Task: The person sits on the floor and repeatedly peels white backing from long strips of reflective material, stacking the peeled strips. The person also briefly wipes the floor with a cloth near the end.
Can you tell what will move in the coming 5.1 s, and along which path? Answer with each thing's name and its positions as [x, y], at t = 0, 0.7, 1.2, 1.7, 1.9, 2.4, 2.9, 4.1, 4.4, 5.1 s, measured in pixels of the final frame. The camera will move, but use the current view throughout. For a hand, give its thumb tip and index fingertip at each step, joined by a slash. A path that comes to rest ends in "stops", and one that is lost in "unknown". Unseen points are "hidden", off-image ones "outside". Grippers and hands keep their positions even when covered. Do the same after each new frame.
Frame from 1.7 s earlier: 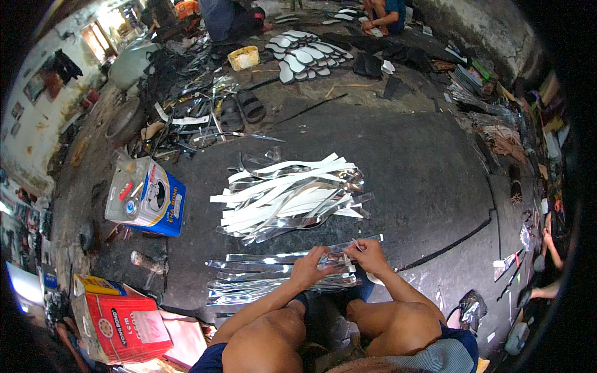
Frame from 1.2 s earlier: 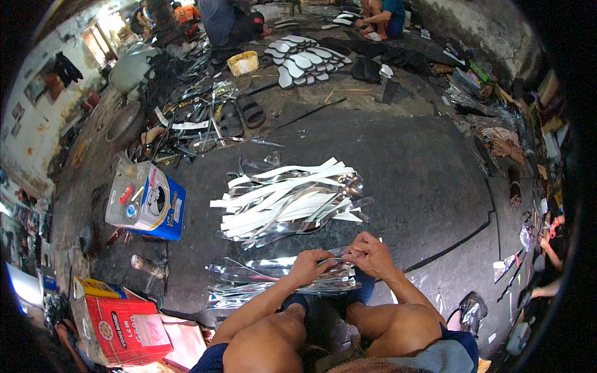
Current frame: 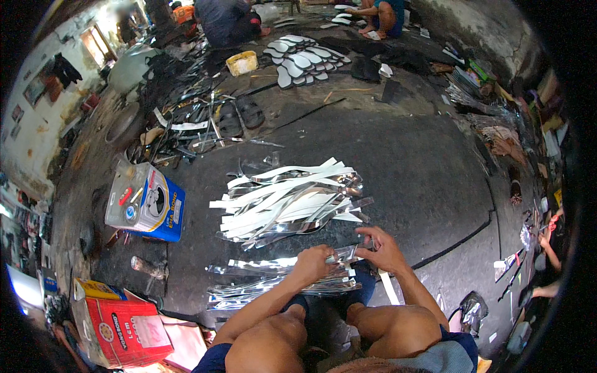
silver strip with white backing: [343, 254] [338, 250] [337, 251] [333, 251] [337, 250] [414, 257] [325, 234] [399, 236] [396, 236] [395, 238]
silver strip with white backing: hidden hidden hidden hidden hidden hidden hidden hidden [332, 276] [336, 254]
left hand: [334, 263]/[332, 256] [340, 257]/[331, 244] [340, 249]/[338, 258] [332, 243]/[337, 253] [331, 243]/[334, 253] [217, 231]/[224, 239] [307, 223]/[314, 223] [260, 239]/[251, 239] [315, 267]/[310, 265] [321, 266]/[318, 260]
right hand: [359, 250]/[361, 235] [361, 247]/[362, 249] [343, 248]/[341, 255] [335, 250]/[343, 253] [342, 245]/[344, 246] [440, 215]/[432, 218] [344, 232]/[342, 239] [360, 262]/[363, 253] [352, 277]/[353, 270] [356, 258]/[361, 259]

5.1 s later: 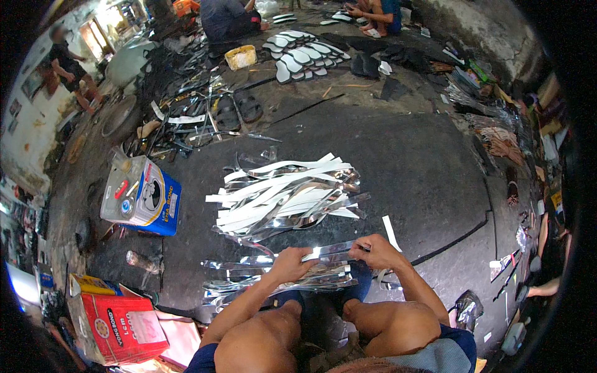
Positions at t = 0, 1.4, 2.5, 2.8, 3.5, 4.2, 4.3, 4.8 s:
silver strip with white backing: [391, 235] [364, 256] [299, 221] [303, 267] [375, 265] [388, 259] stops
silver strip with white backing: [331, 250] [330, 232] [301, 225] [241, 215] [266, 243] [277, 250] [275, 254] [284, 241]
left hand: [316, 261]/[313, 256] [279, 238]/[288, 236] [273, 213]/[287, 213] [126, 183]/[134, 180] [124, 213]/[127, 213] [138, 231]/[140, 229] [134, 235]/[136, 232] [145, 242]/[147, 239]
right hand: [352, 254]/[357, 256] [383, 225]/[380, 230] [304, 247]/[306, 229] [335, 247]/[342, 238] [390, 254]/[393, 250] [404, 250]/[407, 251] [404, 247]/[407, 248] [417, 218]/[420, 225]

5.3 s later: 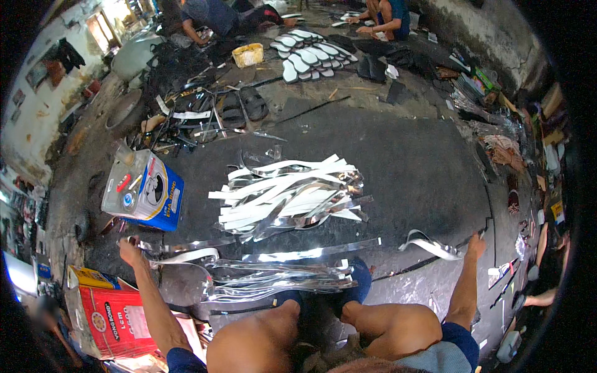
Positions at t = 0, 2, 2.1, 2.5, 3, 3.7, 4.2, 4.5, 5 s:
silver strip with white backing: [312, 252] [335, 252] [335, 250] [334, 253] [334, 235] [227, 288] stops
silver strip with white backing: hidden hidden hidden hidden hidden [328, 282] [329, 284] [330, 280] [335, 263]
left hand: [127, 236]/[133, 236] [328, 263]/[325, 261] [336, 261]/[332, 261] [340, 256]/[328, 261] [222, 227]/[226, 224] [320, 288]/[315, 275] [313, 287]/[308, 279] [317, 281]/[309, 274] [338, 266]/[327, 274]
right hand: [473, 231]/[476, 237] [382, 248]/[382, 247] [379, 247]/[378, 247] [341, 252]/[337, 256] [441, 241]/[436, 234] [344, 290]/[345, 283] [342, 288]/[348, 281] [348, 278]/[350, 277] [338, 264]/[341, 270]

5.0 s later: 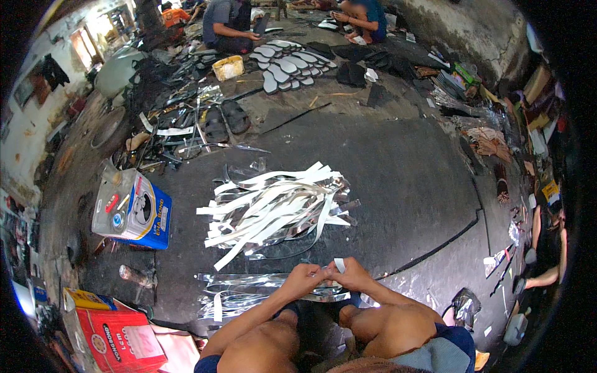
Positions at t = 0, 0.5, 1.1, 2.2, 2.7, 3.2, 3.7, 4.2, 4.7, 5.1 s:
silver strip with white backing: [218, 306] [220, 305] [223, 305] [182, 301] hidden hidden hidden hidden hidden hidden
silver strip with white backing: [325, 271] [320, 271] [317, 261] [176, 292] [209, 272] [206, 272] [236, 271] [245, 271] [229, 272] [180, 279]
silver strip with white backing: hidden hidden hidden hidden [320, 286] [321, 265] [330, 261] [323, 263] [299, 251] [180, 277]
left hand: [328, 273]/[318, 283] [320, 271]/[317, 278] [318, 264]/[320, 266] [128, 260]/[135, 259] [315, 287]/[309, 278] [306, 272]/[296, 269] [333, 259]/[325, 271] [322, 257]/[322, 268] [201, 260]/[206, 256] [130, 266]/[138, 266]
right hand: [328, 272]/[331, 277] [326, 266]/[325, 271] [321, 257]/[322, 260] [434, 224]/[432, 222] [328, 287]/[332, 276] [351, 264]/[354, 268] [335, 259]/[336, 265] [327, 258]/[329, 264] [401, 232]/[397, 228] [444, 218]/[438, 221]

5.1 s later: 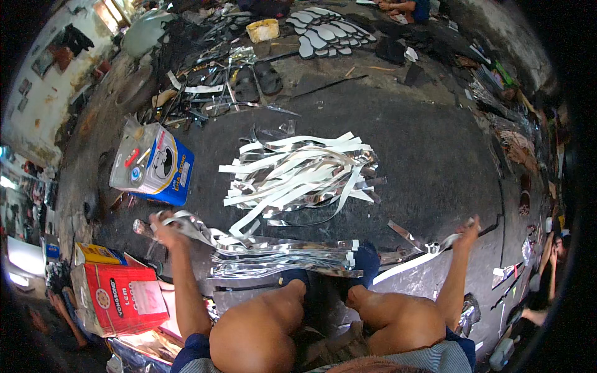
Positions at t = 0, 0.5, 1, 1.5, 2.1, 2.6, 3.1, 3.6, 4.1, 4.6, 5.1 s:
silver strip with white backing: hidden [343, 255] [347, 241] [341, 208] [340, 195] [332, 207] [306, 176] [219, 211] hidden hidden hidden
bunch of white and silver strips: hidden hidden hidden hidden hidden hidden hidden hidden [351, 227] [351, 205] [339, 210]
left hand: [152, 214]/[160, 214] [335, 262]/[330, 253] [340, 248]/[334, 246] [323, 199]/[317, 204] [341, 201]/[333, 215] [328, 212]/[329, 229] [207, 192]/[210, 196] [192, 194]/[205, 192] [345, 231]/[343, 221] [339, 207]/[333, 208] [333, 197]/[333, 210]
right hand: [476, 218]/[470, 220] [354, 267]/[354, 254] [356, 239]/[359, 235] [360, 178]/[361, 194] [347, 190]/[338, 193] [337, 207]/[338, 218] [422, 164]/[419, 166] [445, 195]/[452, 196] [354, 223]/[361, 219] [359, 186]/[357, 197] [342, 195]/[339, 202]

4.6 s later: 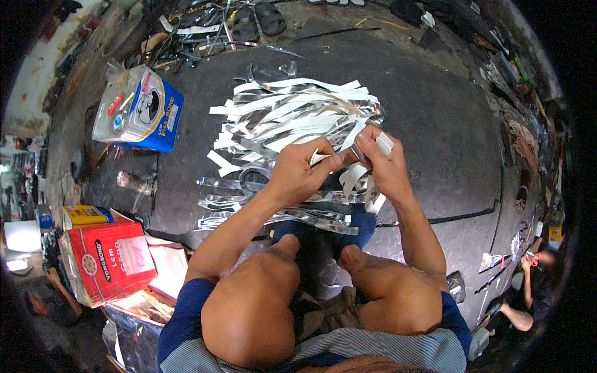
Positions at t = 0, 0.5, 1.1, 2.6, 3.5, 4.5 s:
bunch of white and silver strips: [347, 159] [333, 162] [335, 153] [255, 46] [292, 150] [292, 150]
silver strip with white backing: hidden hidden hidden [284, 199] [327, 199] [338, 145]
left hand: [336, 159]/[328, 160] [330, 147]/[329, 162] [330, 157]/[332, 156] [186, 53]/[195, 8] [316, 204]/[315, 194] [346, 152]/[326, 161]
right hand: [361, 137]/[356, 150] [341, 146]/[336, 153] [338, 150]/[341, 150] [242, 83]/[247, 48] [345, 198]/[345, 197] [347, 143]/[340, 145]

